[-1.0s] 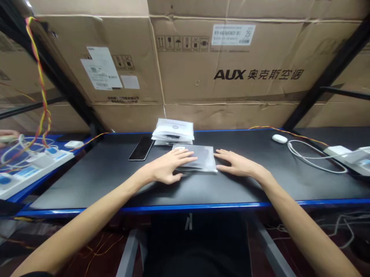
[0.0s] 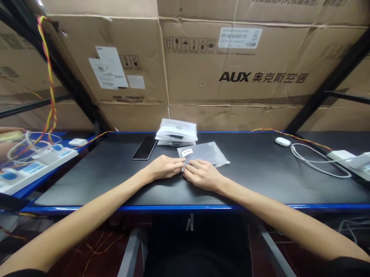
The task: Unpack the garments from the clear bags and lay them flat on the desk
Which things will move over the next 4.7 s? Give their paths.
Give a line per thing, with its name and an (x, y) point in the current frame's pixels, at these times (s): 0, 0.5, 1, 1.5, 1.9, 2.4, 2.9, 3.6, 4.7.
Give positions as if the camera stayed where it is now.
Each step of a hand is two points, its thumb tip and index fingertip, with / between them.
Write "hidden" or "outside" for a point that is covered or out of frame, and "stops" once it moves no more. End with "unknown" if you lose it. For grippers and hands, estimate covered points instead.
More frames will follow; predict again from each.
clear plastic bag with small white label: (202, 155) (198, 156) (200, 157) (199, 156) (200, 156) (201, 156) (202, 154) (203, 153) (219, 140)
navy blue garment: hidden hidden hidden (203, 164) (204, 167) (201, 168) (201, 170) (204, 185) (199, 182)
left hand: (180, 168)/(182, 167) (173, 165)/(178, 167) (176, 165)/(184, 165) (199, 167)/(201, 152) (197, 169)/(199, 166) (192, 168)/(198, 171) (192, 170)/(205, 170) (186, 193)/(205, 187) (185, 188)/(199, 186)
right hand: (187, 173)/(186, 174) (218, 167)/(214, 169) (223, 168)/(220, 169) (221, 171)/(213, 170) (223, 169)/(218, 169) (220, 168)/(220, 172) (223, 166)/(225, 171) (222, 167)/(217, 158) (228, 153)/(224, 148)

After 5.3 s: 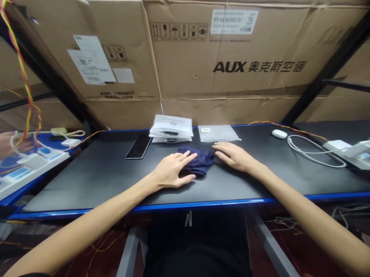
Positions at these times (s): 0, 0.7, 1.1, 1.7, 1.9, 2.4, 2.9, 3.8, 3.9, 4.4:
navy blue garment: (195, 162) (201, 157) (197, 160) (194, 162) (198, 163) (196, 163) (198, 164) (197, 175) stops
left hand: (191, 176)/(196, 156) (200, 171)/(201, 165) (181, 151)/(174, 152) (183, 175)/(184, 165) (185, 167)/(186, 166) (157, 159)/(159, 151) (166, 162)/(168, 156) (167, 178)/(166, 183) (172, 168)/(174, 170) (182, 154)/(185, 152)
right hand: (218, 154)/(211, 148) (212, 159)/(210, 151) (217, 160)/(210, 156) (210, 172)/(203, 160) (217, 172)/(209, 160) (232, 169)/(220, 160) (229, 165)/(226, 165) (235, 175)/(232, 175) (234, 166)/(229, 163) (230, 154)/(224, 155)

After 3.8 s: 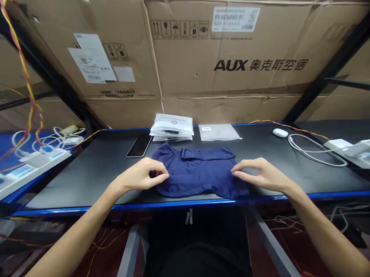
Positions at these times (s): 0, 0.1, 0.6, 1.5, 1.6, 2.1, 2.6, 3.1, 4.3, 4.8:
plastic bag with white printed logo face: (173, 122) (173, 122) (173, 122) (173, 122) (173, 122) (173, 122) (174, 123) (176, 122) (195, 153) (198, 152)
left hand: (168, 176)/(167, 181) (173, 166)/(175, 169) (182, 152)/(185, 151) (189, 169)/(193, 156) (189, 174)/(194, 157) (188, 167)/(191, 156) (161, 136)/(174, 127) (167, 127)/(175, 120) (174, 169)/(177, 169) (173, 169)/(177, 170)
right hand: (235, 173)/(232, 174) (234, 164)/(230, 162) (231, 153)/(225, 154) (211, 166)/(204, 153) (209, 177)/(202, 157) (209, 176)/(203, 158) (210, 174)/(203, 158) (211, 172)/(205, 157) (213, 156)/(207, 155) (185, 168)/(185, 170)

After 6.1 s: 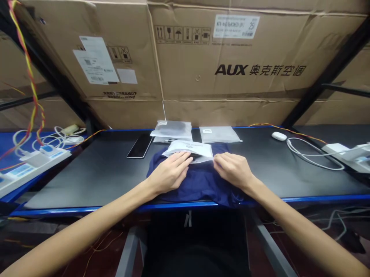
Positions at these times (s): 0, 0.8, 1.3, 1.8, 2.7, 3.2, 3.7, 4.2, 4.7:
plastic bag with white printed logo face: (190, 151) (190, 152) (193, 151) (194, 149) (215, 133) stops
black garment: (195, 156) (200, 164) (196, 180) (196, 181) (197, 179) (198, 168) (205, 162) (208, 161) (221, 160)
left hand: (186, 169)/(194, 160) (188, 168)/(198, 161) (181, 183)/(195, 185) (174, 185)/(195, 187) (174, 182)/(198, 178) (181, 170)/(196, 163) (198, 181)/(214, 163) (202, 161)/(207, 154) (228, 168)/(224, 157)
right hand: (215, 160)/(218, 165) (216, 162)/(217, 167) (219, 161)/(218, 164) (222, 156)/(207, 152) (235, 139)/(229, 137) (223, 162)/(217, 155) (230, 164)/(222, 157) (231, 167)/(222, 159) (237, 163)/(229, 158)

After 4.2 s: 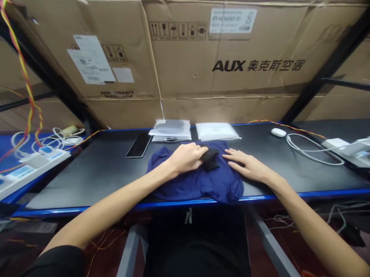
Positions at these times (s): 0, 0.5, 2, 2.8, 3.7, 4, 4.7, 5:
black garment: (207, 158) (220, 157) (200, 162) (186, 162) (191, 174) (192, 175) (195, 169) (195, 169)
left hand: (201, 159)/(206, 151) (227, 165)/(222, 155) (184, 158)/(183, 158) (165, 158)/(168, 151) (169, 184)/(168, 186) (179, 165)/(180, 166) (184, 143)/(187, 143) (185, 144)/(188, 141)
right hand: (229, 164)/(221, 156) (236, 160)/(227, 155) (224, 165)/(218, 158) (223, 164)/(219, 164) (236, 188)/(233, 189) (235, 167)/(231, 163) (227, 142)/(225, 143) (226, 144)/(225, 144)

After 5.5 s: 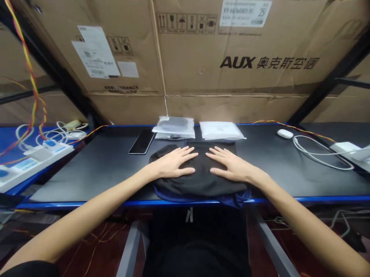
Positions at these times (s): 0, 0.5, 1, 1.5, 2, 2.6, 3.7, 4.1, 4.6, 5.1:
clear plastic bag with small white label: (175, 125) (175, 125) (177, 125) (202, 142) (202, 151) (197, 152) (191, 149) stops
left hand: (194, 172)/(198, 155) (188, 157)/(193, 148) (169, 131)/(178, 123) (189, 150)/(197, 142) (170, 161)/(192, 155) (173, 164)/(176, 165) (164, 155)/(166, 159) (162, 149)/(172, 146) (197, 158)/(200, 146) (192, 157)/(200, 156)
right hand: (211, 172)/(206, 154) (211, 171)/(205, 155) (211, 171)/(205, 155) (224, 157)/(218, 150) (227, 157)/(219, 154) (204, 162)/(197, 163) (216, 161)/(211, 159) (218, 156)/(217, 160) (213, 159)/(215, 164) (215, 157)/(219, 163)

